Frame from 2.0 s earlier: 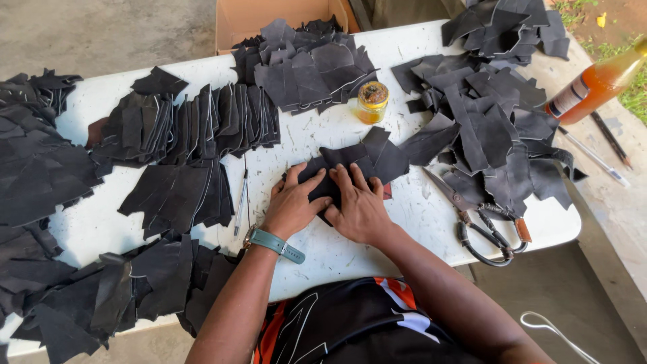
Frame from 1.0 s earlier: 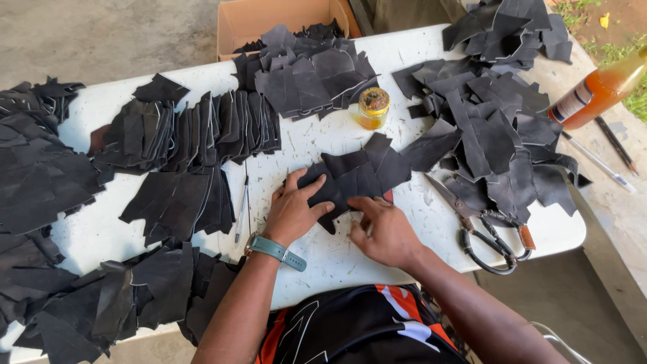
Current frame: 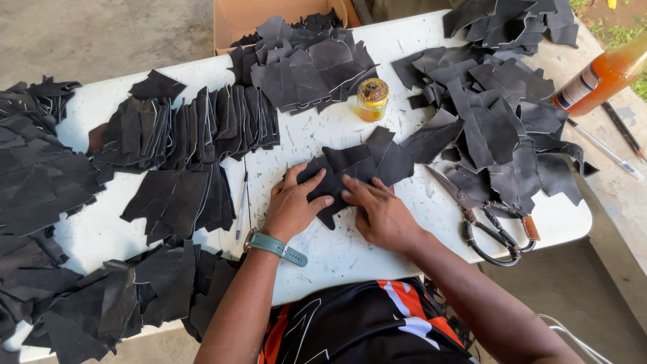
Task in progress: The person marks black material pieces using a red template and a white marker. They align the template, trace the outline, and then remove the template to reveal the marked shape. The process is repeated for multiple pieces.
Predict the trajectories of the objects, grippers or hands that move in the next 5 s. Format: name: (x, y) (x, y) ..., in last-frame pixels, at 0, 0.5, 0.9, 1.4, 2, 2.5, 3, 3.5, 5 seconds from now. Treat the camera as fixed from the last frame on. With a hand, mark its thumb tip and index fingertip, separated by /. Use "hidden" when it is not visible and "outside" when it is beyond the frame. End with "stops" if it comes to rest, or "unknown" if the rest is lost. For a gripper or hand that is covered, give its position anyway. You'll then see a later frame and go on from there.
black patchwork leather piece: (354, 167) (361, 171) (340, 161) (338, 191) (404, 198) (404, 198) (404, 198) (404, 198) (349, 209)
red template with black lines: (390, 189) (390, 189) (349, 200) (386, 177) (359, 190) (370, 182) (358, 202) (360, 199) (347, 204)
white marker pen: (242, 204) (242, 204) (244, 202) (247, 200) (251, 196) (408, 149) (503, 158) (438, 200) (437, 190)
left hand: (330, 202)/(323, 174) (332, 201)/(292, 164) (291, 177)/(274, 154) (263, 207)/(258, 185) (238, 214)/(237, 200) (376, 213)/(368, 159) (344, 238)/(343, 191) (344, 237)/(343, 194) (291, 203)/(279, 177)
right hand: (362, 214)/(347, 180) (366, 227)/(358, 203) (391, 203)/(390, 192) (411, 175)/(410, 159) (374, 179)/(380, 143) (411, 140)/(395, 141) (465, 176)/(458, 146) (417, 192)/(422, 183) (390, 199)/(392, 183)

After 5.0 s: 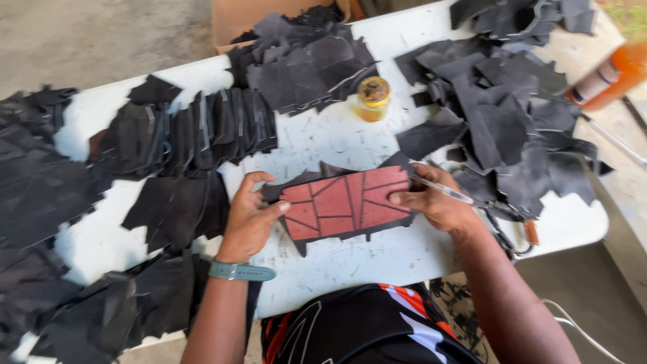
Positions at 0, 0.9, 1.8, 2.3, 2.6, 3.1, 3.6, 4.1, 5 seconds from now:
black patchwork leather piece: (342, 217) (343, 216) (338, 226) (339, 228) (345, 239) stops
red template with black lines: (345, 204) (345, 205) (335, 213) (336, 212) (338, 209) (348, 202) (338, 206) stops
white marker pen: (441, 188) (442, 190) (397, 188) (400, 193) (399, 195) (397, 187) (366, 188) (375, 181) (361, 150)
left hand: (287, 206)/(274, 178) (288, 209)/(275, 182) (290, 214)/(277, 192) (293, 214)/(283, 191) (291, 213)/(284, 194) (303, 221)/(331, 203) (327, 222)/(348, 200) (325, 220)/(347, 199) (362, 233)/(345, 196)
right hand: (391, 199)/(394, 180) (389, 203)/(392, 174) (390, 207)/(398, 152) (383, 209)/(400, 156) (384, 206)/(401, 156) (383, 192)/(399, 152) (366, 178)/(353, 168) (364, 185)/(358, 172) (328, 160)/(326, 161)

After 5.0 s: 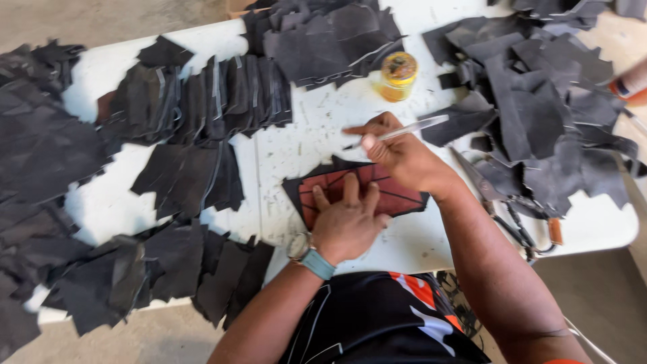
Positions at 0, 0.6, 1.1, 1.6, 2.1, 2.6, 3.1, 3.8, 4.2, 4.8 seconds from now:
white marker pen: (399, 131) (303, 183) (305, 179) (305, 163) (300, 191) (298, 163) (306, 156) (307, 160) (311, 159) (312, 157)
left hand: (387, 219)/(373, 179) (406, 235)/(378, 203) (403, 237)/(378, 211) (407, 236)/(383, 190) (402, 238)/(377, 213) (404, 241)/(377, 209) (409, 238)/(384, 189) stops
right hand: (363, 140)/(359, 140) (307, 209)/(303, 198) (308, 198)/(307, 186) (303, 188)/(306, 181) (307, 217)/(310, 208) (302, 187)/(310, 176) (309, 177)/(308, 170) (311, 176)/(311, 166) (310, 181)/(309, 171) (310, 175)/(310, 167)

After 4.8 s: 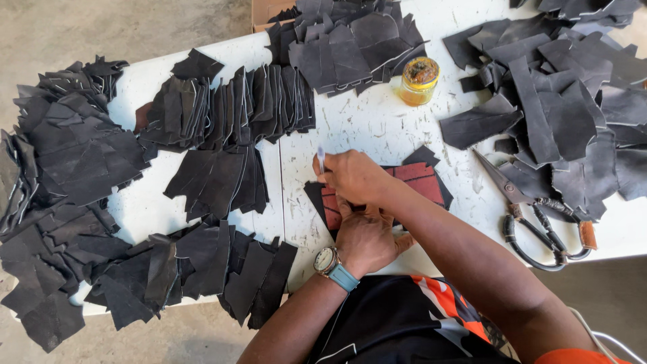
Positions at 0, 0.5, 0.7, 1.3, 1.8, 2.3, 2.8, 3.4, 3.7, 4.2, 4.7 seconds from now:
white marker pen: (321, 162) (323, 187) (322, 167) (324, 156) (385, 138) (411, 130) (313, 152) (357, 143) (376, 136) (354, 142) (309, 156)
left hand: (418, 237)/(390, 194) (417, 239)/(389, 210) (420, 237)/(393, 193) (420, 234)/(398, 184) (401, 221)/(396, 186) (399, 222)/(394, 184) (403, 222)/(398, 195) (403, 221)/(397, 185) (403, 220)/(398, 185) (403, 220)/(397, 183) (405, 221)/(398, 196)
right hand: (320, 179)/(320, 172) (324, 209)/(324, 203) (321, 192)/(322, 183) (322, 173)/(323, 168) (376, 163)/(379, 159) (409, 157)/(416, 154) (320, 174)/(319, 170) (349, 172)/(350, 167) (365, 161)/(367, 157) (348, 167)/(351, 163) (320, 178)/(322, 171)

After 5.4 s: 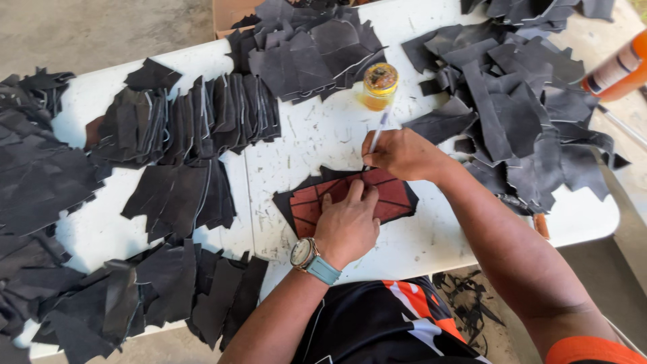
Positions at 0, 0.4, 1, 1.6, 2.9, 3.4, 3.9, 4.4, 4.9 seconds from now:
white marker pen: (376, 139) (397, 133) (329, 155) (316, 150) (410, 138) (409, 138) (425, 159) (421, 148) (424, 145)
left hand: (377, 221)/(371, 188) (377, 224)/(387, 184) (382, 229)/(385, 183) (390, 216)/(386, 192) (387, 217)/(385, 182) stops
right hand: (369, 160)/(371, 159) (388, 158)/(390, 154) (342, 177)/(345, 165) (315, 176)/(316, 171) (396, 162)/(399, 156) (397, 160)/(399, 153) (409, 176)/(410, 171) (402, 166)/(406, 160) (403, 164)/(408, 159)

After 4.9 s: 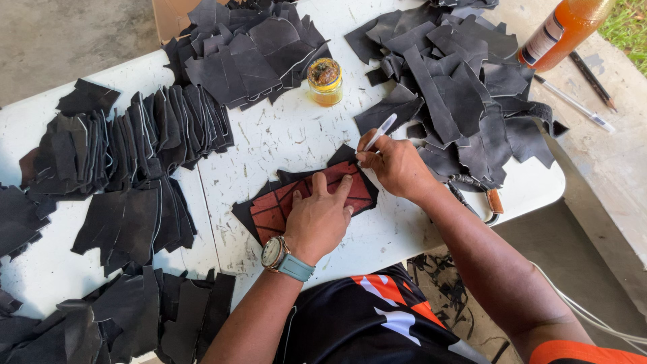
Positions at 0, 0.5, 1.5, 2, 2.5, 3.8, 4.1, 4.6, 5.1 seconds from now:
white marker pen: (378, 135) (379, 156) (379, 188) (373, 190) (335, 214) (344, 217) (301, 237) (308, 238) (314, 228)
left hand: (351, 211)/(346, 176) (350, 211)/(346, 176) (335, 210)/(348, 186) (325, 208)/(344, 185) (319, 215)/(341, 188) (294, 232)/(324, 196) (305, 224)/(325, 198) (298, 224)/(323, 198) (300, 228)/(322, 196)
right hand: (361, 157)/(365, 151) (368, 179)/(369, 172) (364, 208)/(364, 201) (358, 211)/(360, 205) (325, 232)/(325, 226) (319, 239)/(319, 235) (280, 254)/(281, 247) (281, 255)/(279, 249) (290, 249)/(289, 242)

